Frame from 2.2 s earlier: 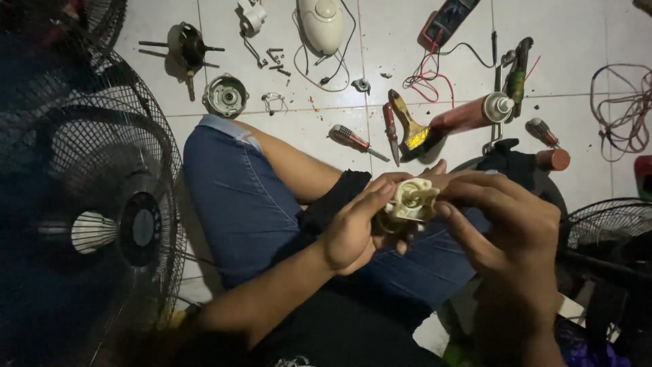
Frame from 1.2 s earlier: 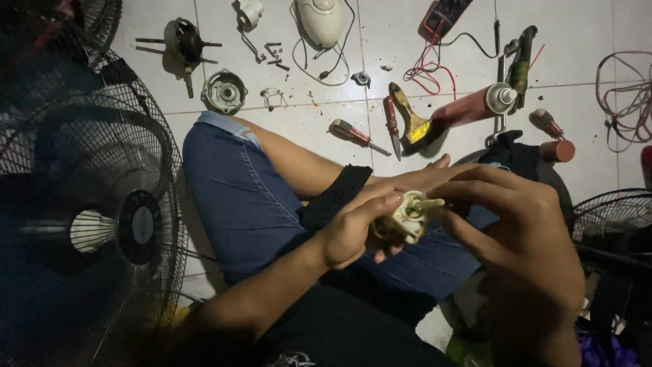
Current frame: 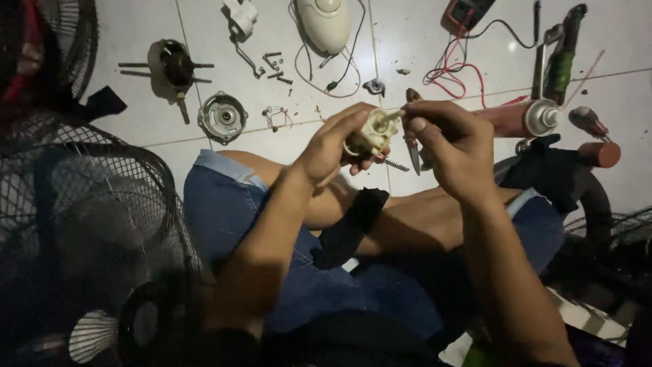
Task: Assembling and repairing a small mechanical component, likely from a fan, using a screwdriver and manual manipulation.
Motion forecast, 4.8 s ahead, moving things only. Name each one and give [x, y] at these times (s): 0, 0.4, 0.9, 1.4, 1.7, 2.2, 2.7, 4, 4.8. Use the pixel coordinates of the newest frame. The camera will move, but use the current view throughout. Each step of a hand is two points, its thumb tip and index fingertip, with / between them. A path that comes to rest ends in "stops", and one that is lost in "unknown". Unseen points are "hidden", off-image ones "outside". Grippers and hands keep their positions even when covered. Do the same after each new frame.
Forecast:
cream plastic fan gearbox housing: [372, 134] [372, 139] [374, 137] [387, 145] [372, 136] [390, 147] [401, 148] [356, 138] [354, 150]
cream plastic gear shaft: [392, 116] [401, 129] [404, 137] [415, 145] [410, 139] [417, 150] [428, 161] [359, 126] [356, 141]
left hand: [364, 109]/[386, 113] [377, 127]/[377, 136] [389, 136]/[375, 134] [410, 154]/[387, 130] [392, 141]/[381, 128] [407, 167]/[401, 129] [413, 169]/[407, 130] [349, 125]/[366, 118] [346, 141]/[373, 138]
right hand: [411, 121]/[406, 106] [405, 106]/[381, 106] [397, 116]/[373, 109] [406, 119]/[391, 109] [407, 118]/[390, 109] [408, 116]/[389, 106] [394, 127]/[376, 117] [442, 86]/[437, 121] [381, 139]/[377, 126]

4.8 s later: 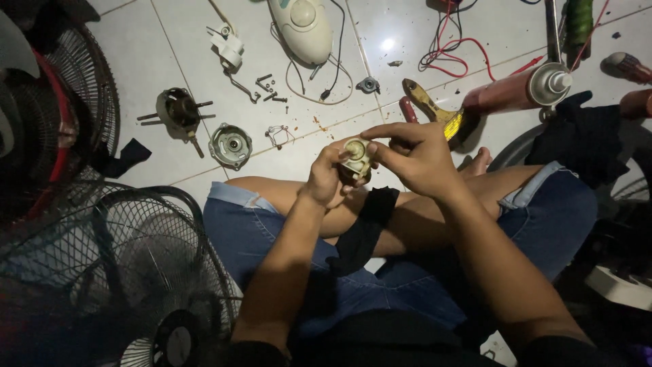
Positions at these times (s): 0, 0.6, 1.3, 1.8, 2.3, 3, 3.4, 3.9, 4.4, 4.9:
cream plastic fan gearbox housing: [354, 160] [358, 152] [361, 151] [374, 177] [397, 235] [394, 259] [411, 277] [417, 259] stops
cream plastic gear shaft: [354, 150] [367, 146] [372, 145] [389, 178] [412, 225] [413, 250] [431, 267] [442, 254] [440, 262] [439, 262]
left hand: [344, 153]/[372, 143] [356, 145]/[371, 145] [355, 137]/[373, 143] [371, 170]/[385, 166] [389, 231]/[408, 218] [384, 249]/[412, 249] [396, 277]/[428, 253] [414, 289]/[420, 230] [409, 300]/[420, 233] [408, 290]/[419, 232]
right hand: [372, 150]/[366, 137] [365, 157]/[367, 137] [370, 148]/[372, 141] [383, 173]/[389, 158] [430, 238]/[433, 213] [440, 294]/[429, 262] [470, 274]/[460, 266] [476, 266]/[486, 266] [495, 289]/[475, 268] [478, 282]/[472, 260]

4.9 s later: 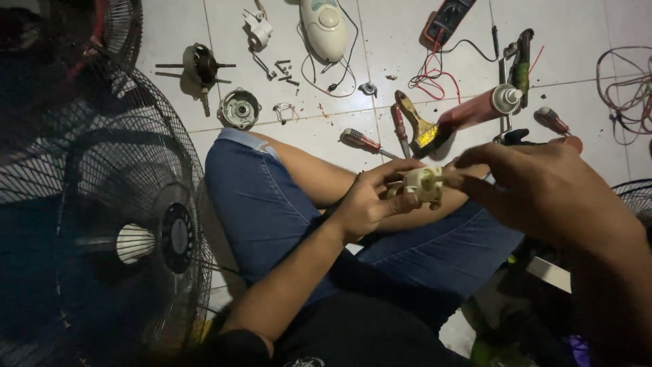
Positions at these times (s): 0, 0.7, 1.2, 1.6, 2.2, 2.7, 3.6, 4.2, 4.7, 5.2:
cream plastic fan gearbox housing: [422, 186] [421, 183] [418, 198] [430, 187] [419, 177] [387, 160] [440, 75] [410, 81] [405, 87] [403, 92]
cream plastic gear shaft: [440, 179] [441, 171] [439, 174] [455, 173] [443, 168] [396, 143] [455, 58] [423, 64] [418, 70] [415, 77]
left hand: [416, 204]/[423, 166] [416, 199]/[422, 163] [398, 176]/[431, 194] [423, 204]/[430, 168] [423, 203]/[418, 159] [382, 163]/[381, 141] [443, 84]/[442, 52] [419, 94]/[412, 65] [419, 97]/[406, 68] [414, 102]/[407, 71]
right hand: [468, 190]/[465, 170] [470, 184]/[472, 174] [474, 171]/[463, 159] [498, 169]/[492, 142] [524, 130]/[514, 120] [505, 155]/[504, 128] [495, 111]/[486, 108] [483, 114]/[472, 107] [442, 95]/[439, 95] [429, 93]/[431, 88]

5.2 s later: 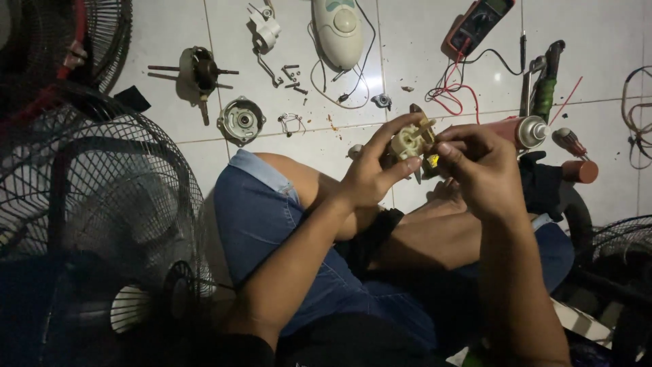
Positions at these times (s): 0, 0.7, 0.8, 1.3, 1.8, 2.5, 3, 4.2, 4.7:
cream plastic gear shaft: [425, 128] [433, 132] [461, 118] hidden hidden hidden hidden [418, 140] [420, 141]
right hand: [440, 147]/[442, 137] [475, 108]/[471, 110] [482, 111]/[473, 116] [496, 140]/[490, 141] [516, 152]/[508, 158] [483, 152]/[485, 149] [417, 135]/[427, 132] [457, 159]/[456, 151] [481, 142]/[463, 148]

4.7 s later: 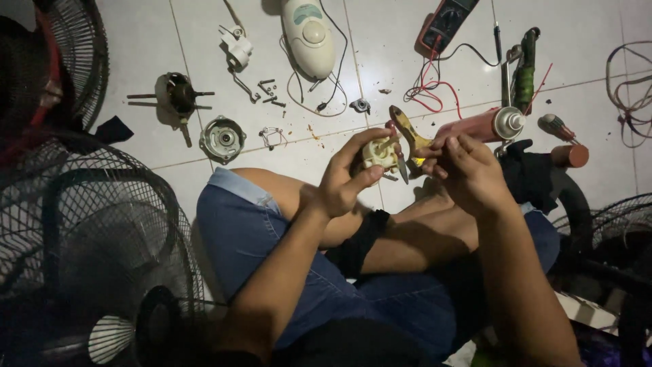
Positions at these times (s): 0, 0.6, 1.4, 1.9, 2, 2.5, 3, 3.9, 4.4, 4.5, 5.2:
cream plastic fan gearbox housing: [380, 155] [381, 157] [380, 156] [380, 156] [379, 156] [376, 159] [374, 164] [373, 168] [374, 170] [374, 169] [384, 173]
cream plastic gear shaft: [387, 145] [387, 147] [387, 144] [387, 144] [387, 144] [385, 140] [382, 142] [385, 142] [385, 143] [385, 142] [402, 157]
left hand: [383, 167]/[389, 128] [386, 170]/[392, 133] [381, 168]/[388, 133] [379, 167]/[387, 132] [378, 166]/[385, 133] [368, 158]/[381, 127] [365, 156]/[381, 128] [363, 154]/[379, 133] [362, 153]/[385, 133] [362, 154]/[387, 133] [375, 181]/[379, 146]
right hand: [453, 137]/[437, 145] [434, 140]/[425, 148] [452, 145]/[426, 134] [438, 143]/[430, 139] [432, 144]/[427, 137] [390, 150]/[392, 144] [388, 154]/[388, 142] [390, 147]/[405, 140] [391, 153]/[401, 142] [393, 150]/[408, 137] [422, 150]/[428, 140]

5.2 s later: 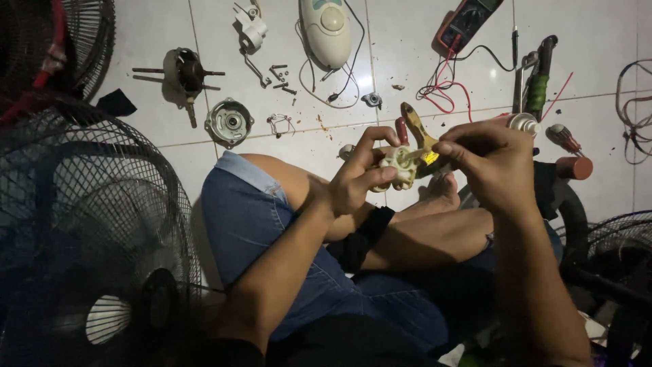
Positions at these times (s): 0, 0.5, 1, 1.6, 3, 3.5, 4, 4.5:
cream plastic fan gearbox housing: [397, 168] [395, 172] [394, 178] [395, 181] [397, 185] stops
cream plastic gear shaft: [418, 154] [414, 157] [410, 168] [413, 170] [415, 176] stops
left hand: [388, 176]/[395, 141] [387, 167]/[391, 146] [398, 189]/[398, 154] [399, 188]/[398, 156] [400, 193]/[403, 162] stops
right hand: [438, 147]/[445, 138] [420, 154]/[417, 144] [414, 160]/[411, 150] [412, 165]/[410, 153] [417, 166]/[410, 160] [415, 169]/[411, 159] [411, 168]/[404, 164] [414, 170]/[403, 168]

